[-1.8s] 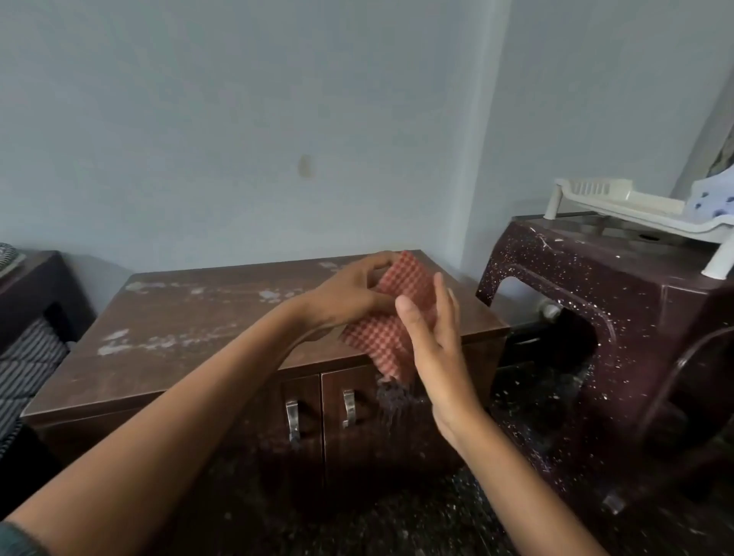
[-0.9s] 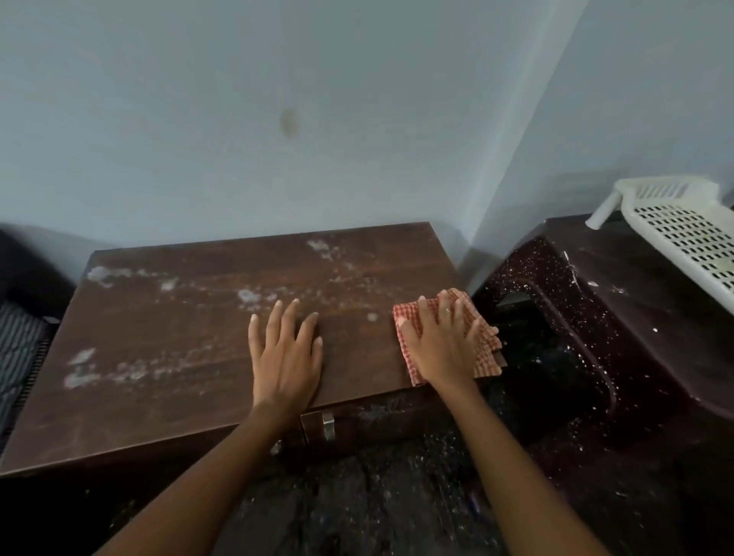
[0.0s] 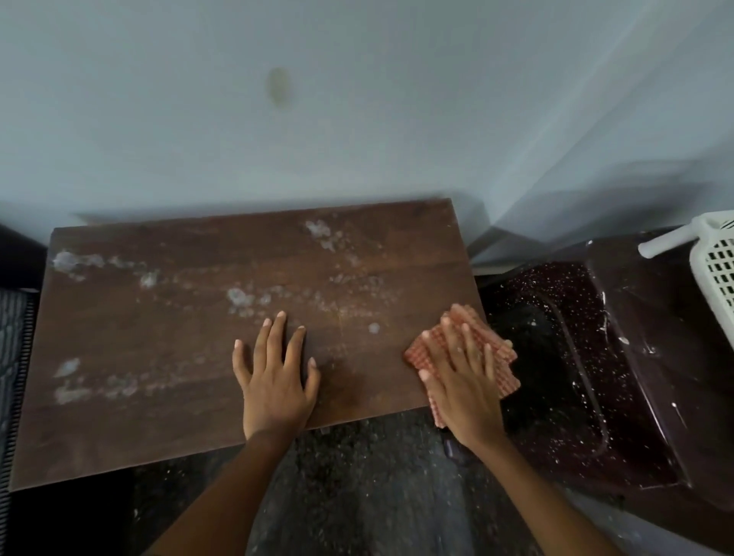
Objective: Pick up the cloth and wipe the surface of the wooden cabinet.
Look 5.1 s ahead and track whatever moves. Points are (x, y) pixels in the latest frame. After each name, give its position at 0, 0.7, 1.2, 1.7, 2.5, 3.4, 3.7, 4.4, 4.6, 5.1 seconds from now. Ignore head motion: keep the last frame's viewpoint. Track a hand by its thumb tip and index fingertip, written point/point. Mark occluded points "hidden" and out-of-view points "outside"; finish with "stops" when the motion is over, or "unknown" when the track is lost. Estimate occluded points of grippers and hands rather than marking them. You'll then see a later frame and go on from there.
red and white checkered cloth: (461, 361) (455, 296) (442, 270) (429, 268) (436, 230) (398, 248) (365, 227) (330, 249) (402, 247) (420, 281)
right hand: (428, 364)/(432, 327) (424, 289)/(434, 264) (409, 268)/(418, 239) (396, 271)/(400, 243) (403, 219)/(415, 196) (366, 251)/(365, 226) (325, 225)/(328, 201) (299, 264)/(290, 238) (374, 256)/(366, 230) (397, 292)/(382, 264)

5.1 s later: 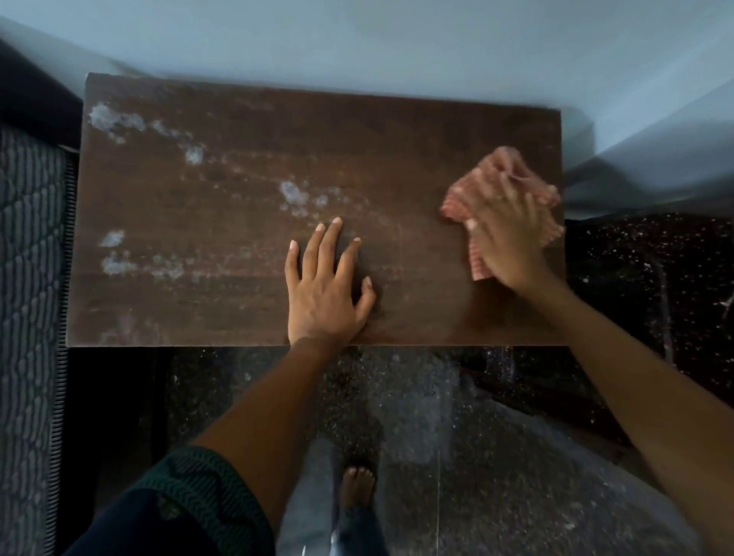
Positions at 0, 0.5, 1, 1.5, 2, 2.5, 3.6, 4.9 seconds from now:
red and white checkered cloth: (502, 210) (455, 271) (449, 278) (391, 291) (392, 283) (414, 280) (342, 247) (302, 159)
left hand: (364, 277)/(348, 242) (360, 276)/(351, 244) (356, 270)/(348, 229) (179, 255)/(184, 224) (223, 284)/(192, 212) (216, 327)/(194, 213) stops
right hand: (471, 218)/(460, 182) (417, 277)/(415, 240) (407, 275)/(416, 238) (350, 284)/(359, 246) (354, 261)/(371, 226) (382, 258)/(402, 227) (302, 262)/(305, 224) (264, 180)/(268, 145)

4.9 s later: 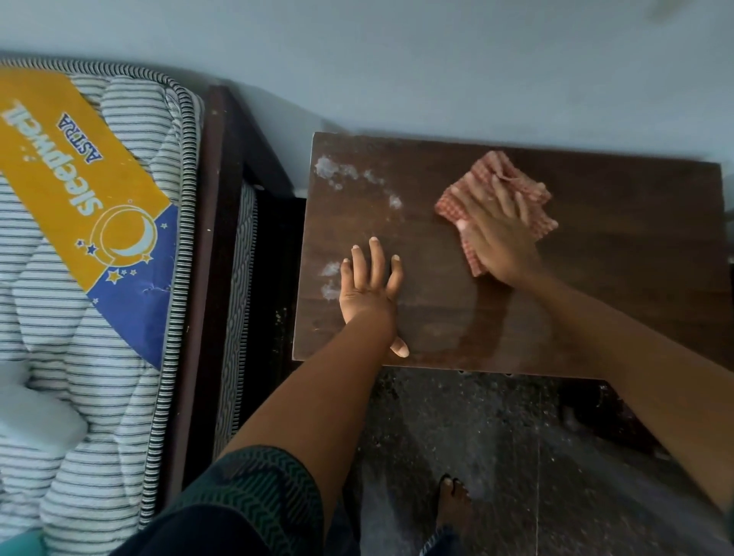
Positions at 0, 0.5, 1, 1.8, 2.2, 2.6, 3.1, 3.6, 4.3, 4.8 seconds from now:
red and white checkered cloth: (495, 207) (425, 201) (415, 181) (432, 231) (413, 175) (423, 184) (387, 196) (375, 208) (462, 235) (456, 310)
left hand: (406, 347)/(392, 248) (407, 347)/(393, 248) (407, 346)/(393, 247) (283, 270)/(287, 277) (282, 277)/(292, 283) (283, 277)/(294, 287) (283, 279)/(293, 287) (282, 278)/(292, 284) (293, 270)/(296, 284) (287, 308)/(295, 317)
right hand: (461, 224)/(454, 193) (395, 226)/(384, 193) (377, 198)/(372, 162) (402, 250)/(390, 216) (372, 178)/(376, 143) (389, 198)/(382, 166) (360, 223)/(345, 191) (348, 239)/(331, 209) (432, 248)/(423, 213) (427, 339)/(411, 295)

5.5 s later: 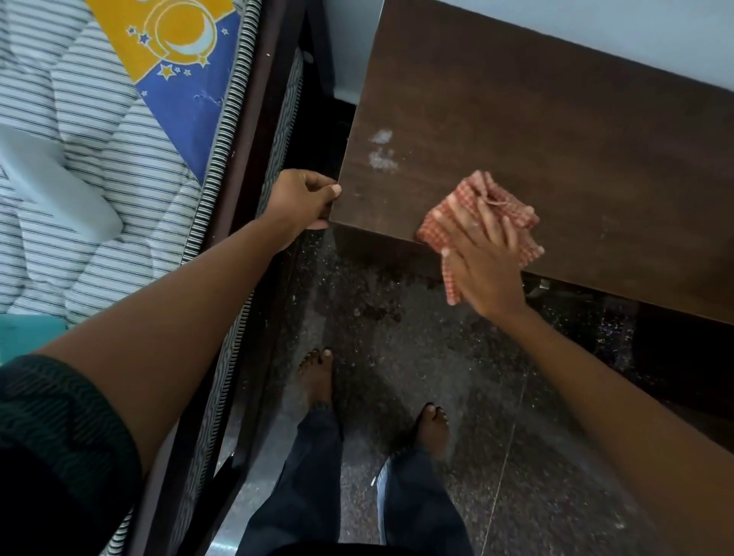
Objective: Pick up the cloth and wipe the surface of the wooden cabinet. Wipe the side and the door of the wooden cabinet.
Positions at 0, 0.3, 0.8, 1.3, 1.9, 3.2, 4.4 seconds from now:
red and white checkered cloth: (479, 230) (442, 168) (460, 168) (395, 207) (384, 182) (707, 353) (638, 319)
left hand: (336, 185)/(337, 185) (337, 185)/(339, 184) (337, 186)/(339, 187) (295, 194)/(310, 184) (328, 176)/(323, 153) (502, 255)/(506, 226) (497, 243)/(505, 221)
right hand: (444, 248)/(437, 214) (401, 167)/(409, 128) (422, 162)/(432, 124) (360, 236)/(354, 200) (337, 223)/(335, 180) outside (637, 309)/(689, 319)

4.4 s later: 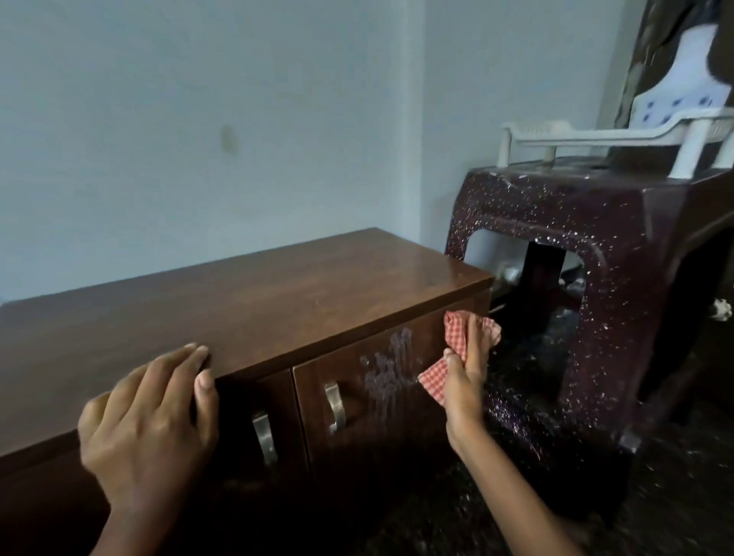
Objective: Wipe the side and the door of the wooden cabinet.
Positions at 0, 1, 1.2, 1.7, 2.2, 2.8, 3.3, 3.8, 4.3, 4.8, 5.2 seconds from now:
red and white checkered cloth: (459, 353) (418, 377) (448, 320) (452, 335) (474, 304) (452, 352) (453, 401) (459, 325) (456, 330) (440, 453) (452, 429)
right hand: (445, 347)/(473, 315) (396, 374)/(425, 335) (428, 308)/(455, 278) (445, 312)/(472, 293) (446, 270)/(492, 276) (419, 335)/(452, 367) (446, 381)/(465, 371) (472, 293)/(487, 293) (435, 328)/(458, 297) (450, 425)/(440, 438) (465, 400)/(451, 410)

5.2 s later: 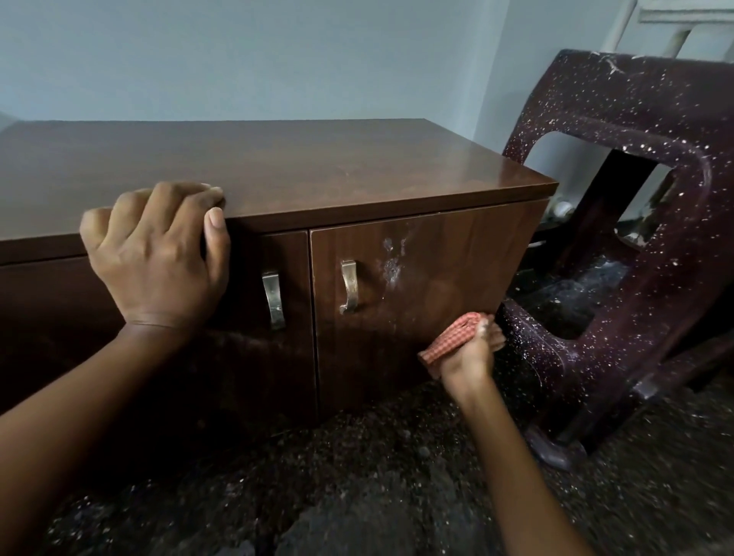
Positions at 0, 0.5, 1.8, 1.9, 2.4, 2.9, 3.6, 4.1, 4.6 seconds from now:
red and white checkered cloth: (461, 342) (439, 374) (404, 365) (394, 383) (328, 346) (317, 347) (397, 354) (414, 340) (417, 323)
right hand: (483, 316)/(464, 325) (457, 358)/(443, 359) (408, 357)/(425, 349) (395, 375)/(410, 363) (336, 339)/(357, 320) (303, 347)/(324, 323) (400, 344)/(417, 333) (414, 341)/(430, 318) (405, 336)/(418, 312)

